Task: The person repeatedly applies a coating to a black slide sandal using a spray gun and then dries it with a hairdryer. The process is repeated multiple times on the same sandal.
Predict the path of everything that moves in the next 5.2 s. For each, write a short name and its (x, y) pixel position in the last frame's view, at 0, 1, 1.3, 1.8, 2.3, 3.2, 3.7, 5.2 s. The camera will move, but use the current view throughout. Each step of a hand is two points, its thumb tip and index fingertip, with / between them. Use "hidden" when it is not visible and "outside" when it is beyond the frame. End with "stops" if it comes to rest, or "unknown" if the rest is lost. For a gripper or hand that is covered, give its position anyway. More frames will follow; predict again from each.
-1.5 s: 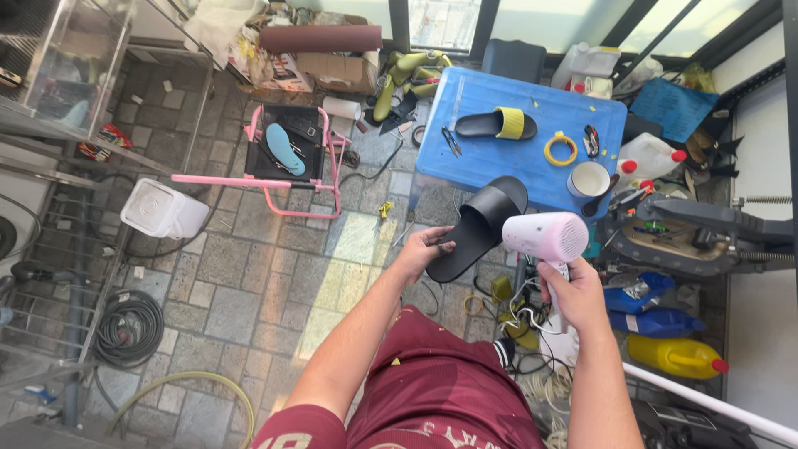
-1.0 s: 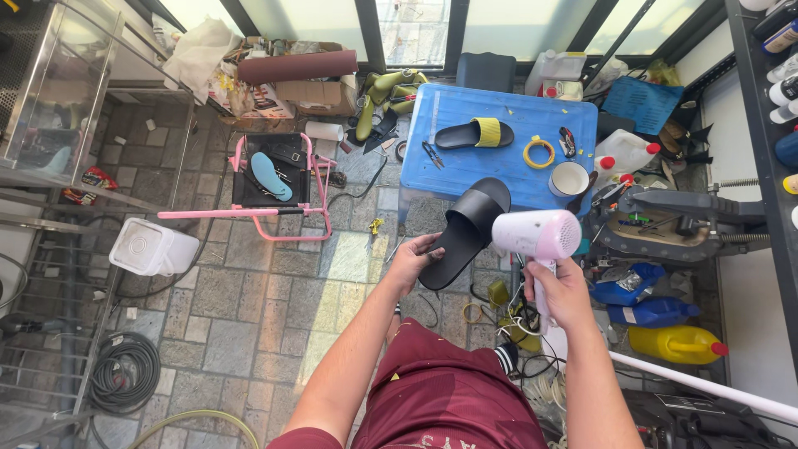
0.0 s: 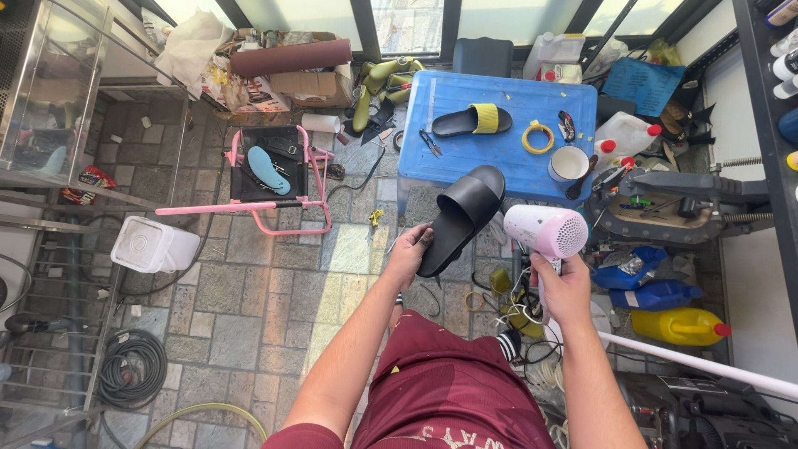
black slide sandal: (461, 220) (465, 225) (463, 225) (464, 218) (462, 223) (440, 237) (427, 257) (458, 243)
pink and white hairdryer: (546, 232) (539, 220) (534, 221) (538, 220) (521, 233) (535, 256) (520, 277) (532, 249)
left hand: (431, 231)/(436, 224) (441, 239)/(438, 225) (446, 245)/(437, 224) (449, 246)/(436, 221) (436, 237)/(442, 232) (416, 235)/(430, 213) (395, 248)/(414, 237) (442, 272)/(441, 240)
right hand: (535, 257)/(538, 248) (525, 244)/(529, 236) (525, 244)/(521, 243) (525, 243)/(530, 237) (518, 259)/(517, 251) (541, 279)/(540, 258) (527, 304)/(522, 283) (522, 271)/(525, 260)

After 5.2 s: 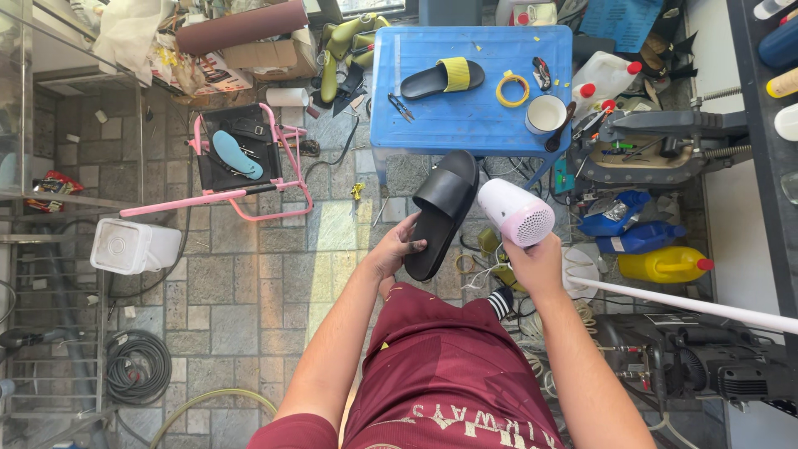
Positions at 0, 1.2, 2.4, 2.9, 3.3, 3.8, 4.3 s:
black slide sandal: (441, 213) (449, 188) (445, 191) (446, 197) (440, 194) (448, 199) (467, 205)
pink and white hairdryer: (516, 213) (502, 209) (509, 202) (520, 200) (521, 184) (534, 191) (623, 219)
left hand: (427, 245)/(425, 212) (409, 219)/(419, 199) (423, 223)/(416, 198) (431, 231)/(423, 207) (428, 227)/(420, 201) (428, 225)/(427, 205) (443, 218)/(450, 218)
right hand: (507, 237)/(509, 226) (497, 228)/(505, 216) (503, 226)/(503, 217) (510, 220)/(509, 215) (509, 208)/(513, 199) (515, 212)/(519, 201) (564, 253)/(598, 243)

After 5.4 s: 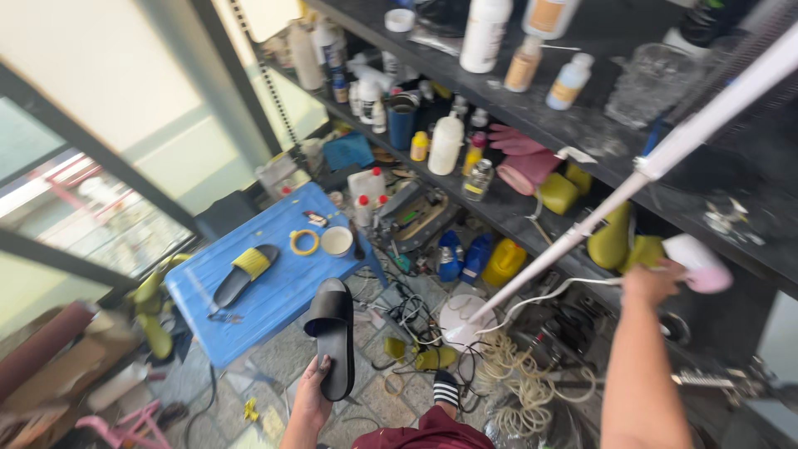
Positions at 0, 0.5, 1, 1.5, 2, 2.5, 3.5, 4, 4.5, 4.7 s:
black slide sandal: (332, 337) (328, 351) (339, 334) (327, 327) (302, 316) (294, 320) (256, 310) (245, 316) (237, 314) (236, 314)
pink and white hairdryer: (696, 264) (705, 254) (691, 256) (642, 251) (642, 251) (642, 251) hidden hidden hidden hidden
metal spray gun: (738, 380) (738, 380) (738, 380) (659, 346) (671, 348) (658, 319) (314, 316) (244, 325) (199, 347) (201, 351)
left hand: (325, 358)/(331, 350) (324, 374)/(327, 360) (333, 362)/(340, 349) (318, 346)/(326, 332) (297, 344)/(299, 331) (285, 339)/(282, 324) (238, 359)/(233, 335) (225, 362)/(226, 339) stops
right hand: (640, 259)/(676, 252) (658, 262)/(702, 256) (631, 291)/(637, 282) (609, 337)/(626, 363) (625, 351)/(638, 356) (617, 335)/(621, 335) (385, 309)/(378, 299) (317, 305)/(322, 310) (276, 318)/(296, 320) (275, 323)/(296, 328)

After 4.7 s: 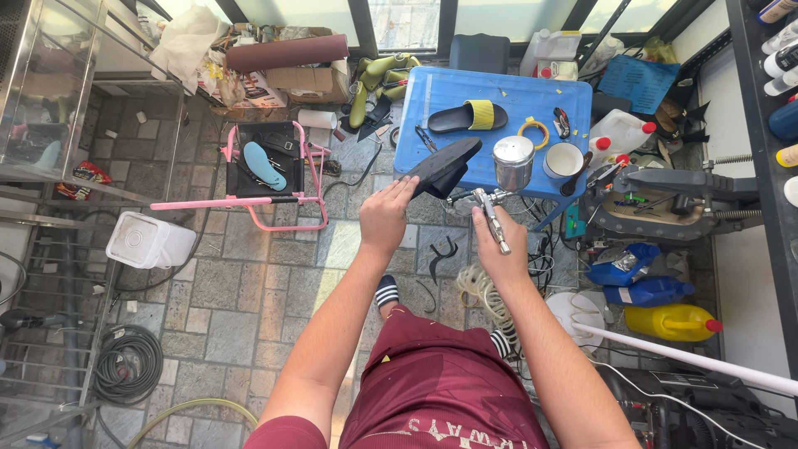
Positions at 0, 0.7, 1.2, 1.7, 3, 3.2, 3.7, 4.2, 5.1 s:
metal spray gun: (490, 206) (483, 213) (485, 216) (501, 215) (490, 221) (495, 219) (499, 218) (512, 216) (492, 221)
right hand: (476, 211)/(482, 230) (466, 216)/(471, 238) (468, 219)/(471, 235) (482, 215)/(486, 237) (474, 225)/(479, 241) (477, 225)/(478, 246) (484, 224)/(488, 240) (496, 219)/(498, 235) (481, 229)/(487, 241)

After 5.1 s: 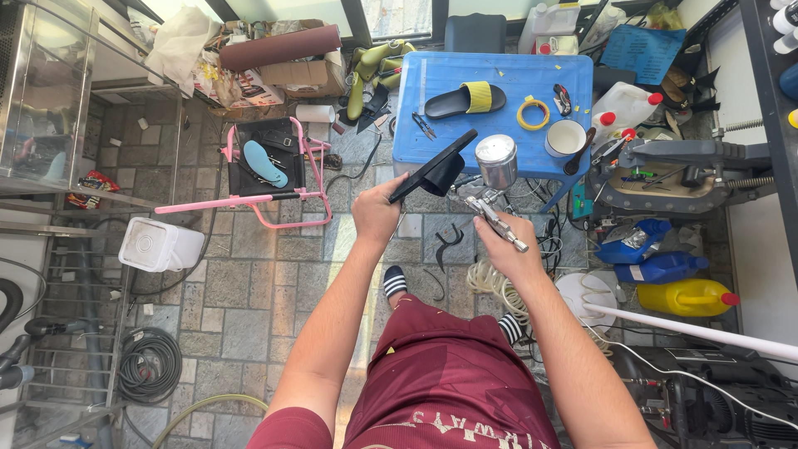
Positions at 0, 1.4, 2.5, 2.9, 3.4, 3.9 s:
metal spray gun: (487, 211) (509, 210) (497, 212) (495, 219) (497, 224) (504, 214)
left hand: (402, 193)/(407, 174) (405, 203)/(405, 177) (405, 206)/(404, 176) stops
right hand: (477, 219)/(485, 231) (494, 216)/(501, 233) (485, 221)/(490, 231) (479, 226)/(484, 233) (478, 231)/(490, 248) (489, 223)/(495, 234)

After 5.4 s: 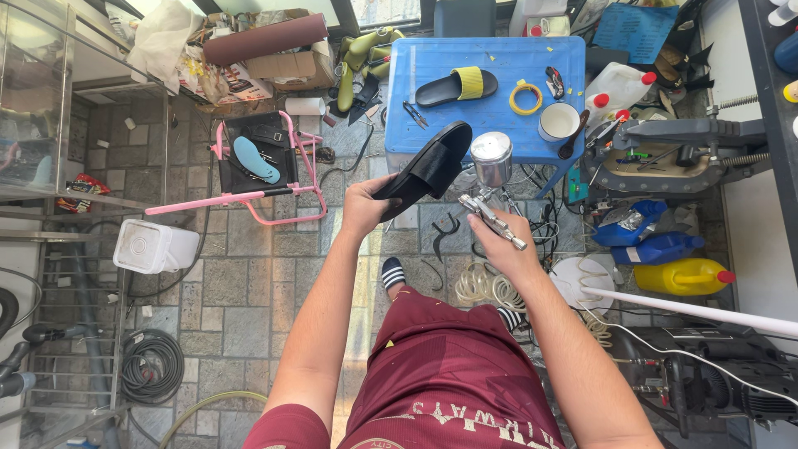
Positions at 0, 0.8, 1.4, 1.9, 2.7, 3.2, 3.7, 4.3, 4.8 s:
black slide sandal: (425, 171) (426, 173) (428, 172) (426, 179) (445, 210) (430, 184) stops
metal spray gun: (486, 211) (489, 216) (504, 206) (514, 204) (513, 215) (496, 216) (486, 210) (480, 212) (479, 218)
left hand: (399, 204)/(396, 173) (398, 206)/(396, 175) (400, 206)/(399, 175) (403, 204)/(399, 182) (424, 235)/(418, 211) (413, 206)/(405, 187) (409, 201)/(399, 184) stops
right hand: (472, 218)/(476, 225) (473, 225)/(483, 243) (487, 216)/(492, 226) (495, 205)/(496, 216) (497, 220)/(493, 224) (482, 225)/(489, 224) (472, 216)/(478, 225) (468, 219)/(473, 227) (463, 223)/(467, 231)

